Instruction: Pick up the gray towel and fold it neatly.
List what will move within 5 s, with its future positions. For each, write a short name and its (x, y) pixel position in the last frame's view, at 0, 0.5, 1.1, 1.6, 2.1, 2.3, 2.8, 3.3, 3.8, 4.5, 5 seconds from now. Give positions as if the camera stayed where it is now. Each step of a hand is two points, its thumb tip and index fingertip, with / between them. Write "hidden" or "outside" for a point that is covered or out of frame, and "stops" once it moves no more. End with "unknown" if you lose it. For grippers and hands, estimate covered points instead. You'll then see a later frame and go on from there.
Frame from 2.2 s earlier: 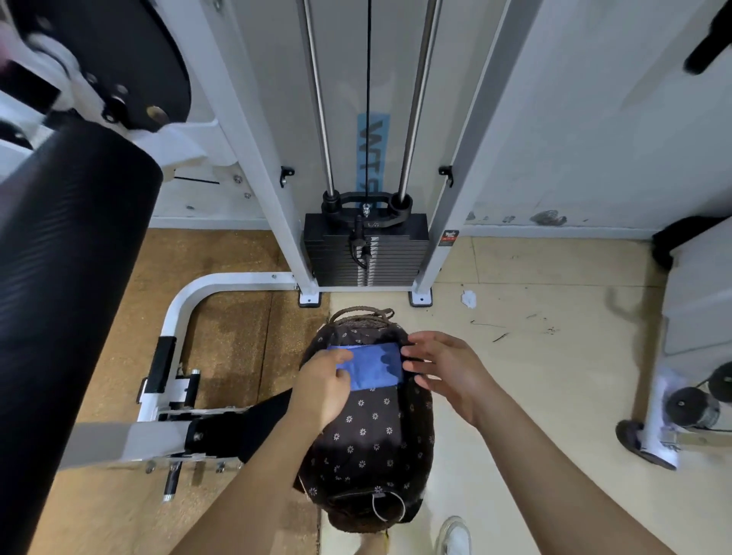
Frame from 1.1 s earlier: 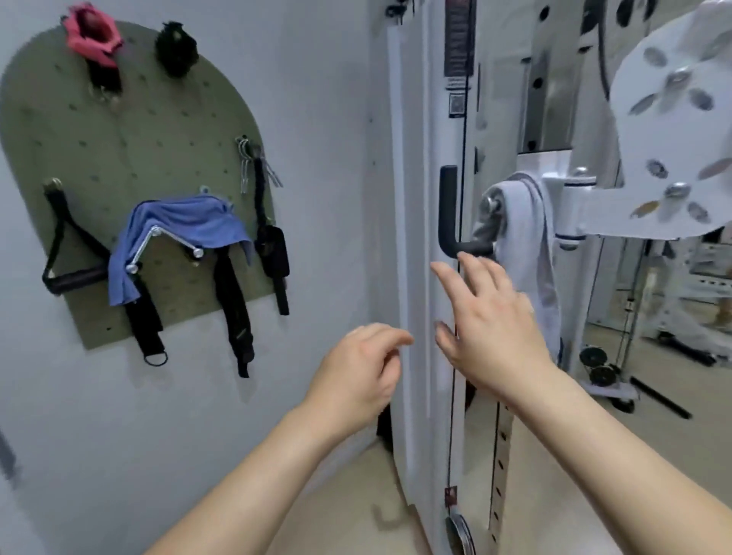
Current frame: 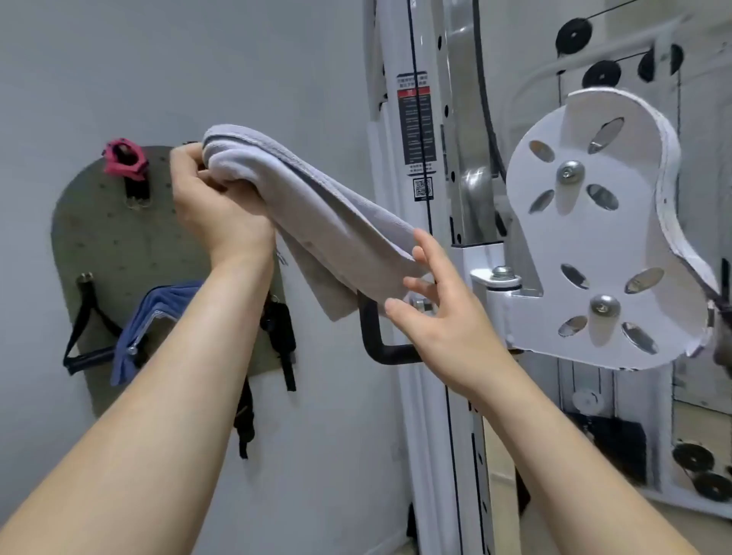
gray towel: (320, 217) outside hidden hidden hidden hidden hidden hidden hidden hidden hidden
left hand: (225, 158)/(229, 163) outside unknown
right hand: (386, 295)/(411, 220) outside unknown

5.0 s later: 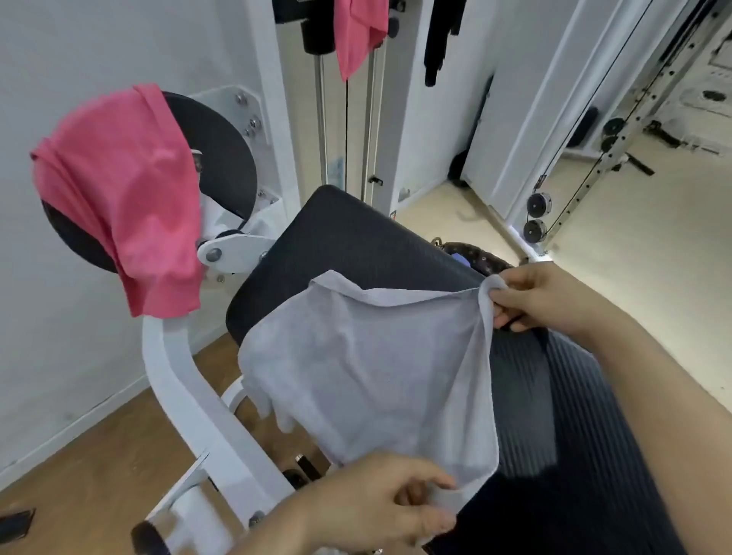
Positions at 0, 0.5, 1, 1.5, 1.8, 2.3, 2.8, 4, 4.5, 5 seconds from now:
gray towel: (377, 372) (412, 394) (467, 408) (543, 476) (536, 487) (523, 495) (481, 455) (437, 400) (378, 340) (376, 323)
left hand: (457, 508)/(461, 491) (355, 277)/(357, 273) (568, 538)/(559, 524) outside outside (438, 419)/(458, 409) (367, 345)/(368, 344) (405, 259)/(403, 256) (332, 194)/(323, 210) (237, 316)/(239, 308)
right hand: (491, 294)/(486, 308) (543, 347)/(540, 336) (627, 377)/(622, 377) (686, 392)/(680, 393) (713, 437)/(695, 436) (452, 347)/(438, 321) (427, 339)/(428, 339) (396, 270)/(381, 251) (362, 215)/(357, 202) (355, 202)/(355, 193)

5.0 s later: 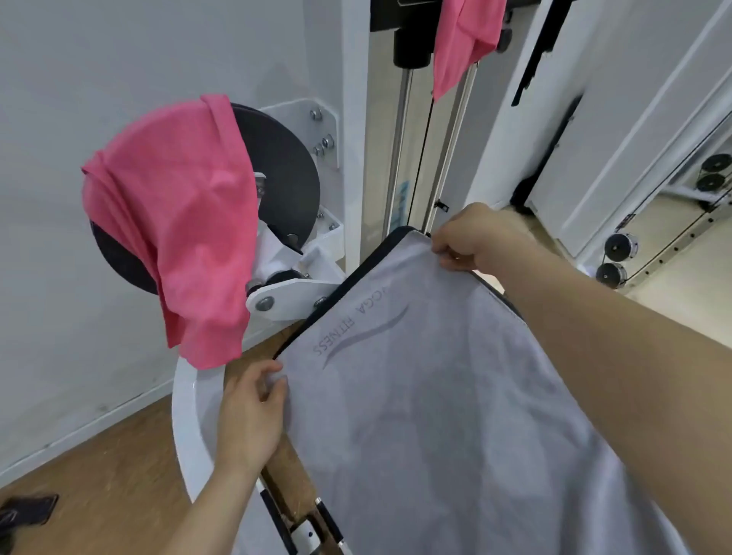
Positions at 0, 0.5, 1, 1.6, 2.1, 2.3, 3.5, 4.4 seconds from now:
gray towel: (452, 418) (444, 421) (474, 489) outside outside outside outside (456, 451)
left hand: (280, 375)/(283, 365) (260, 370)/(273, 358) (456, 535)/(444, 441) outside outside outside outside (285, 449)/(289, 447)
right hand: (439, 253)/(438, 240) (423, 227)/(422, 229) (479, 455)/(477, 365) outside outside outside outside (494, 270)/(485, 273)

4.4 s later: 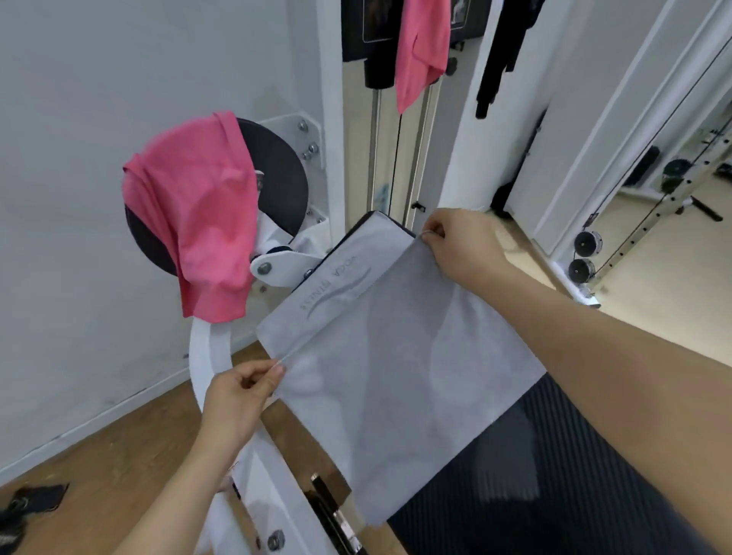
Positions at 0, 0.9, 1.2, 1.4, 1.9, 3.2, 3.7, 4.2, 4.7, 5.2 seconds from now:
gray towel: (406, 360) (379, 339) (376, 339) (357, 329) (396, 368) (459, 413) (458, 407) (458, 406) (454, 404) (476, 368)
left hand: (281, 366)/(284, 364) (260, 324)/(259, 324) (252, 329)/(252, 326) (232, 318)/(232, 318) (222, 241)/(235, 244) (408, 263)/(409, 262) (321, 402)/(310, 413) (312, 402)/(321, 398) (307, 400)/(319, 398) (387, 273)/(392, 275)
right hand: (430, 230)/(426, 234) (378, 215)/(374, 219) (384, 212)/(380, 210) (406, 203)/(399, 199) (655, 352)/(616, 317) (630, 401)/(636, 375) outside outside outside (620, 393)/(609, 403)

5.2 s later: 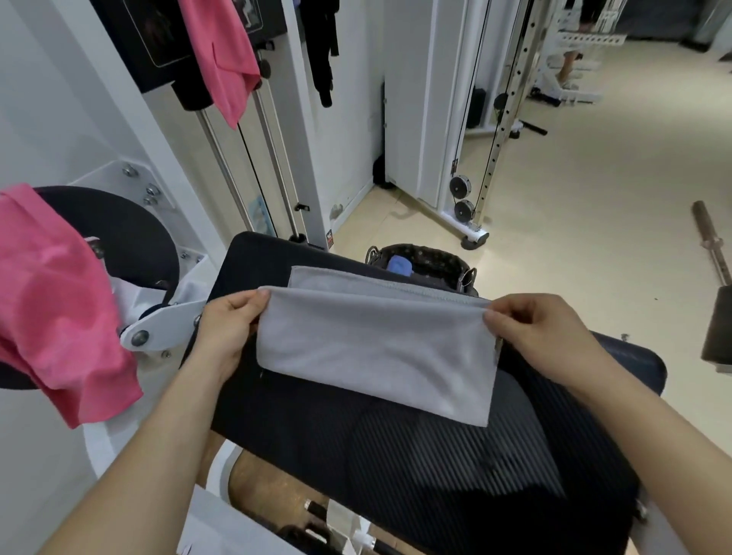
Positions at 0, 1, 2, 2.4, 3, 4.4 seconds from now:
gray towel: (377, 343) (389, 349) (354, 365) (360, 360) (367, 360) (354, 369)
left hand: (269, 290)/(275, 291) (290, 310)/(290, 308) (371, 454)/(340, 405) (327, 469)/(336, 439) (322, 474)/(328, 466) (332, 313)/(335, 309)
right hand: (485, 312)/(480, 324) (487, 303)/(483, 297) (372, 339)/(359, 298) (390, 453)/(371, 437) (361, 497)/(346, 468) (396, 322)/(394, 321)

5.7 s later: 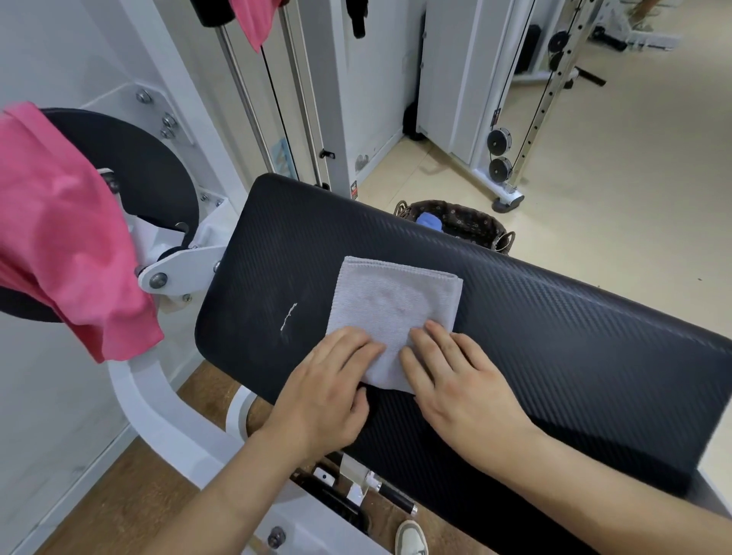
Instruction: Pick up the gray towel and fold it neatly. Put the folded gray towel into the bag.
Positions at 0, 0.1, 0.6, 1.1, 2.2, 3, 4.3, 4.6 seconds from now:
gray towel: (395, 318) (394, 319) (426, 430) (433, 434) (436, 410) outside outside outside
left hand: (362, 386)/(376, 344) (365, 386)/(372, 343) (409, 491)/(418, 468) (404, 451)/(411, 421) (425, 433)/(436, 412) outside outside outside
right hand: (423, 378)/(417, 348) (424, 373)/(416, 342) (472, 511)/(480, 488) (466, 452)/(478, 448) (492, 477)/(481, 392) outside outside outside

